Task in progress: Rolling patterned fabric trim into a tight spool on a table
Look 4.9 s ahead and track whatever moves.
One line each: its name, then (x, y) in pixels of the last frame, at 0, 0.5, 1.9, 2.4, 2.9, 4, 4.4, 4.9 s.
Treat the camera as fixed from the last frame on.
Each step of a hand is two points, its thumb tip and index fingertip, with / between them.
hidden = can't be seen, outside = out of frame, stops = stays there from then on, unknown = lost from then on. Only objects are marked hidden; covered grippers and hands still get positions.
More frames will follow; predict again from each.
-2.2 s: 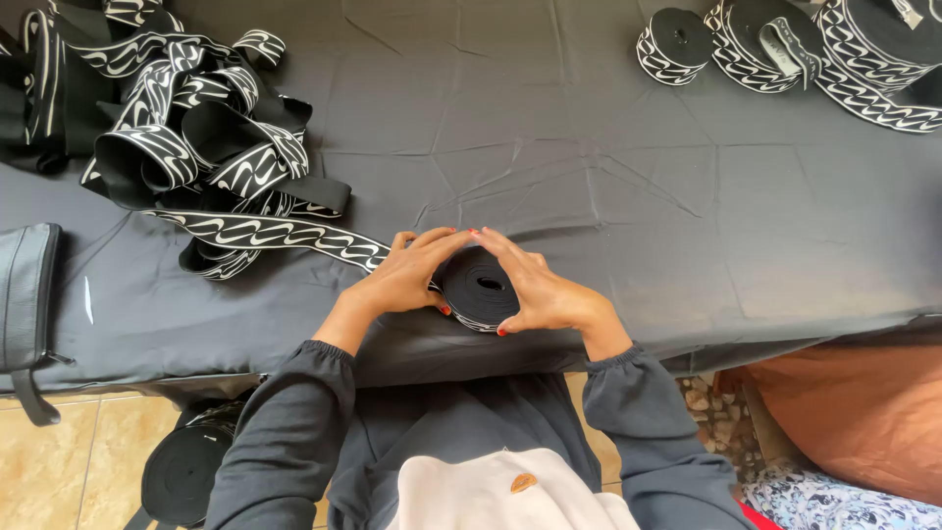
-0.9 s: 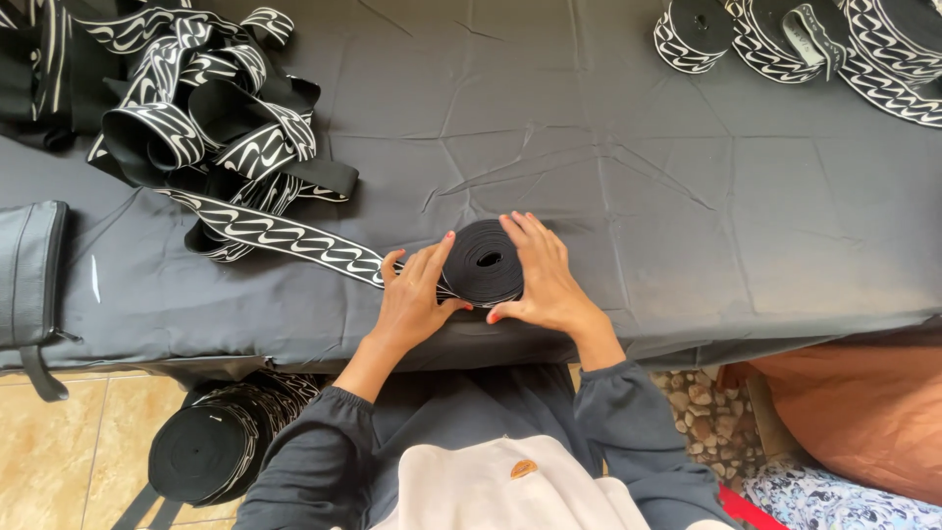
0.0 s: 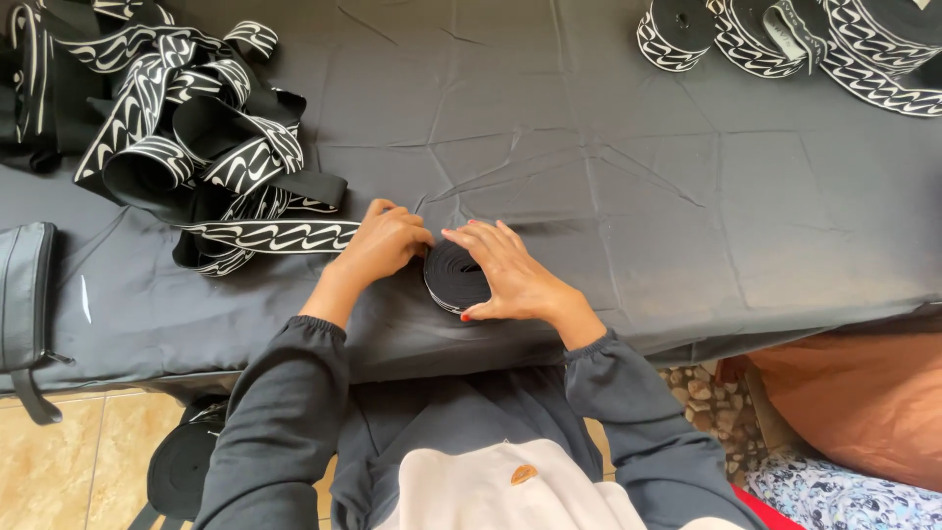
left hand: (418, 243)/(424, 248) (419, 245)/(426, 252) (451, 298)/(435, 278) (422, 281)/(412, 269) (429, 288)/(435, 238) (433, 294)/(443, 248) (436, 296)/(445, 248) (455, 317)/(432, 275)
right hand: (465, 325)/(447, 234) (481, 313)/(482, 227) (444, 326)/(499, 224) (466, 312)/(483, 222) (506, 319)/(458, 241) (456, 309)/(470, 242) (458, 320)/(493, 231) (475, 324)/(465, 213)

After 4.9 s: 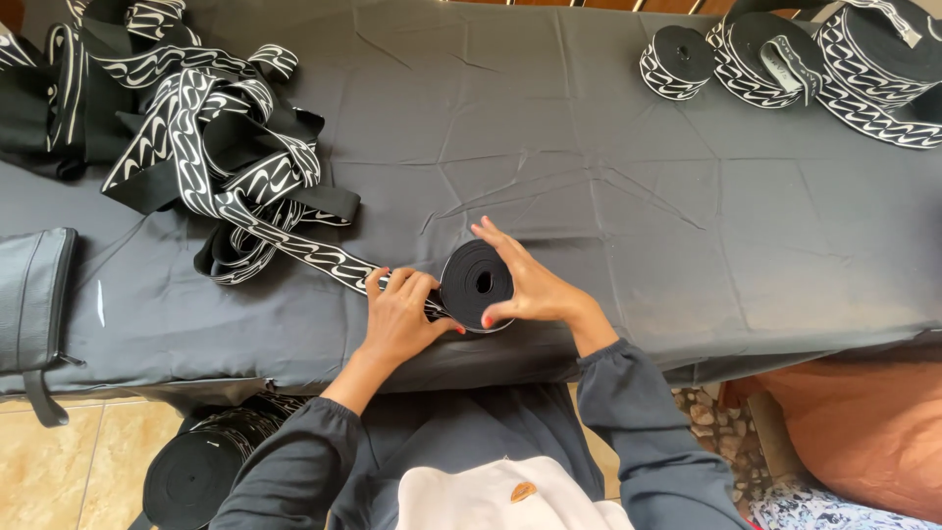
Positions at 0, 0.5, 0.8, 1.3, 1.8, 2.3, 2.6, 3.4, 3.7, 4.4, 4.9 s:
left hand: (459, 330)/(438, 288) (465, 331)/(432, 293) (465, 331)/(433, 291) (421, 301)/(409, 290) (434, 302)/(452, 245) (436, 301)/(448, 250) (417, 290)/(431, 259) (414, 284)/(416, 284) (424, 278)/(431, 279) (427, 286)/(439, 269) (439, 312)/(426, 295)
right hand: (480, 337)/(473, 229) (484, 243)/(498, 226) (483, 280)/(520, 240) (488, 276)/(469, 236) (486, 280)/(471, 229) (447, 332)/(472, 245) (466, 333)/(461, 248) (506, 339)/(446, 271) (505, 343)/(443, 268) (483, 334)/(540, 259) (473, 310)/(528, 244)

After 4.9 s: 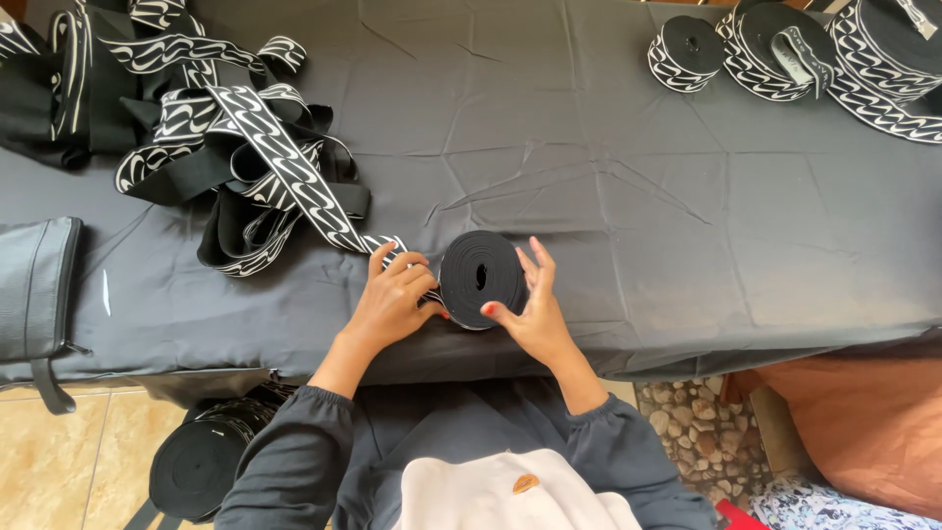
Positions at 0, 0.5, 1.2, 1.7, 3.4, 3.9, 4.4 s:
black patterned trim roll: (481, 280) (482, 271) (502, 269) stops
left hand: (444, 306)/(432, 289) (451, 305)/(445, 289) (313, 208)/(311, 206) (270, 253)/(278, 244) unknown
right hand: (479, 305)/(534, 239) (455, 320)/(490, 236) (490, 314)/(510, 240) (491, 310)/(511, 240) (495, 308)/(512, 243) stops

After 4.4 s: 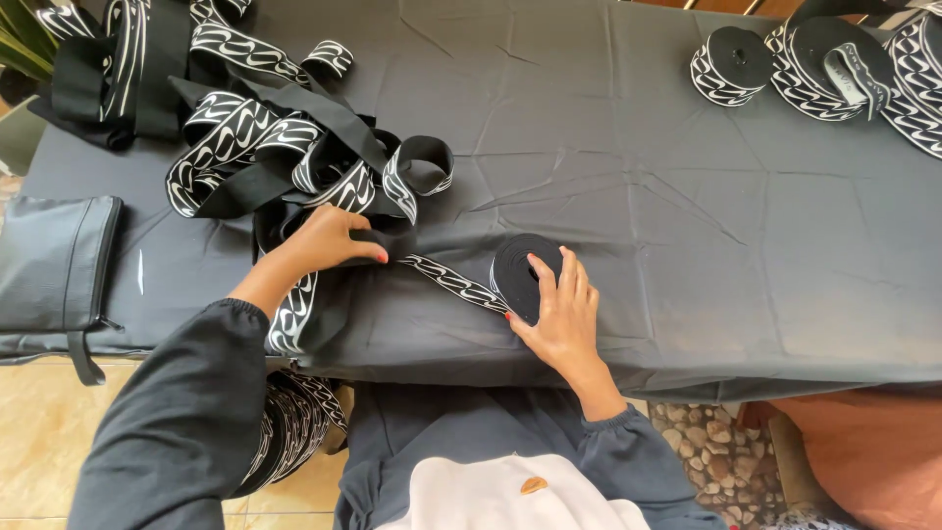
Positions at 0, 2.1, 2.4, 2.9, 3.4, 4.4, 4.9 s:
loose black-and-white patterned trim: (294, 174) (272, 136) (297, 140) (279, 141) (281, 144) stops
left hand: (385, 254)/(370, 241) outside (279, 120)/(211, 1) (490, 311)/(482, 286) (493, 288)/(484, 271) (486, 310)/(476, 292) (484, 311)/(471, 296)
right hand: (515, 318)/(534, 258) (515, 317)/(536, 261) (514, 317)/(536, 260) (516, 322)/(540, 259) (506, 327)/(540, 252) (532, 311)/(537, 239) (492, 310)/(519, 253)

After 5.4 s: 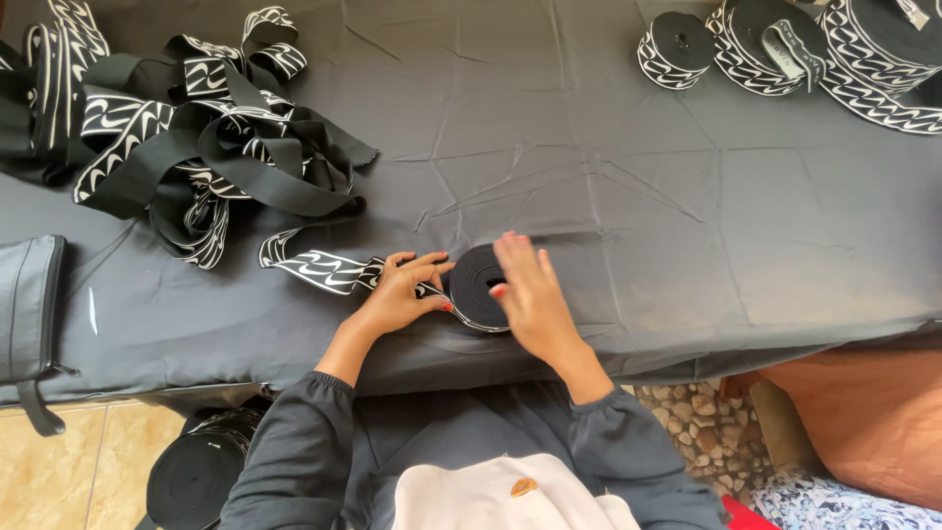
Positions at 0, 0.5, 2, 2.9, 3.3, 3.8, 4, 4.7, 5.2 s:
left hand: (452, 310)/(438, 297) (455, 318)/(450, 275) (445, 314)/(435, 307) (444, 314)/(455, 262) (446, 315)/(453, 263) (422, 305)/(428, 278) (422, 300)/(433, 270) (432, 313)/(443, 264) (443, 331)/(434, 286)
right hand: (494, 290)/(504, 246) (538, 292)/(563, 257) (500, 286)/(525, 223) (501, 291)/(533, 226) (465, 346)/(493, 294) (498, 346)/(485, 299) (517, 339)/(489, 301) (515, 324)/(537, 285) (456, 339)/(488, 300)

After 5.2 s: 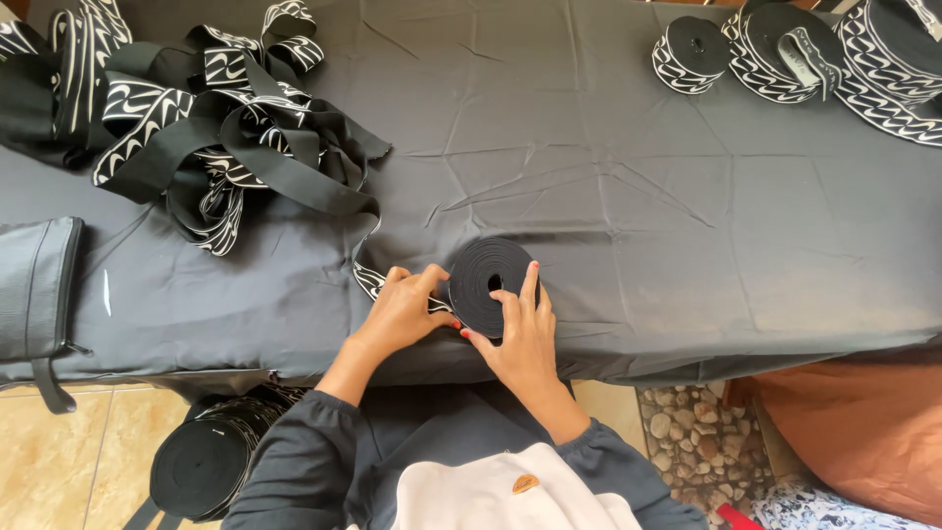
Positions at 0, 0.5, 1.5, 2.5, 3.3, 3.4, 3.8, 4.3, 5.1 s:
black patterned trim roll: (492, 286) (491, 285) (484, 281) (471, 299) (470, 293) (472, 293) (473, 293) (474, 289) (479, 284)
left hand: (450, 326)/(443, 280) (409, 312)/(411, 297) (440, 285)/(457, 253) (423, 310)/(457, 259) (419, 304)/(437, 257) (421, 308)/(437, 256) (424, 309)/(445, 252) (429, 312)/(446, 255) (242, 258)/(231, 264)
right hand: (464, 334)/(497, 296) (499, 340)/(500, 297) (450, 320)/(492, 295) (488, 347)/(474, 303) (460, 337)/(451, 299) (474, 336)/(459, 305) (485, 346)/(478, 284) (424, 346)/(466, 275) (445, 316)/(464, 272)

